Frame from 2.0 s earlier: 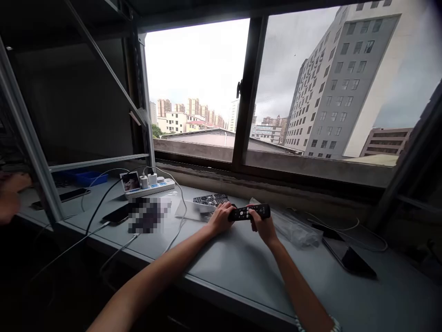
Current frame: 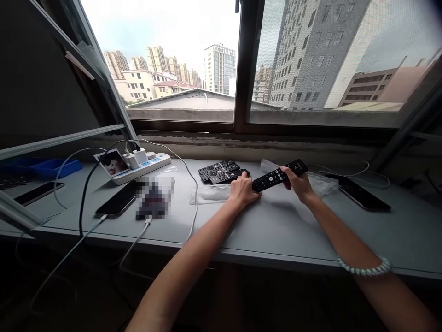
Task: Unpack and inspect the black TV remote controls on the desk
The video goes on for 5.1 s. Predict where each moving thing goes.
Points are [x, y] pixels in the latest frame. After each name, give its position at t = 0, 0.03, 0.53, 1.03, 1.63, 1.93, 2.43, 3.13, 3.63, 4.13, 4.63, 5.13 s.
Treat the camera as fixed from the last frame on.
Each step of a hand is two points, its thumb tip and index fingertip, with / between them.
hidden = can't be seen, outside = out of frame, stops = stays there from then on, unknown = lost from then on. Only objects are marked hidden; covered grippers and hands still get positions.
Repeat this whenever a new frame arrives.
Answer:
slim black TV remote: [278, 175] [278, 176] [272, 177] [266, 178] [267, 180] [268, 182] [270, 182] [267, 174] [267, 172] [266, 177] [267, 176] [269, 173]
clear plastic sleeve: [217, 193] [217, 193] [212, 192] [211, 193] [219, 186] [221, 189] [221, 186] [218, 179] [215, 180] stops
left hand: [260, 193]/[251, 187] [260, 193]/[251, 187] [253, 189]/[248, 181] [255, 192]/[248, 184] [258, 189]/[251, 181] [260, 191]/[253, 183] [251, 182]/[254, 175] [249, 176]/[256, 168] [247, 176]/[246, 169] [247, 178]/[247, 173] [250, 180]/[250, 174] [254, 181]/[253, 173]
right hand: [281, 167]/[282, 177] [281, 167]/[282, 177] [272, 170]/[269, 175] [278, 165]/[275, 165] [273, 174]/[272, 178] [275, 178]/[275, 179] [272, 188]/[275, 181] [272, 179]/[272, 169] [275, 176]/[276, 167] [273, 183]/[273, 174] [274, 181]/[272, 172] [280, 176]/[273, 166]

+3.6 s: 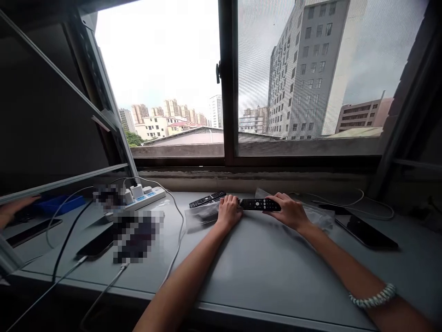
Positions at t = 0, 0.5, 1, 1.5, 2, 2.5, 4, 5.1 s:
slim black TV remote: [258, 205] [258, 211] [259, 209] [260, 206] [259, 212] [256, 214] [253, 214] [260, 204]
clear plastic sleeve: [207, 215] [207, 214] [207, 218] [207, 218] [208, 215] [208, 214] [213, 212] [216, 215]
left hand: [240, 210]/[239, 202] [239, 212]/[239, 206] [242, 214]/[242, 207] [246, 215]/[244, 206] [247, 216]/[244, 209] [246, 215]/[243, 210] [253, 217]/[247, 207] [256, 213]/[247, 205]
right hand: [265, 210]/[266, 199] [264, 217]/[265, 207] [265, 215]/[263, 205] [271, 210]/[263, 199] [266, 217]/[264, 209] [261, 220]/[259, 210] [257, 222]/[249, 206] [266, 210]/[271, 195]

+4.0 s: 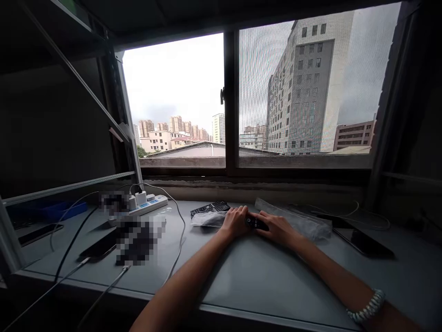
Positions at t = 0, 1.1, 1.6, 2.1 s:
slim black TV remote: [253, 222] [260, 212] [256, 215] [254, 220]
right hand: [257, 230]/[249, 214] [266, 218]/[271, 204] [262, 219]/[263, 205] [263, 220]/[263, 213]

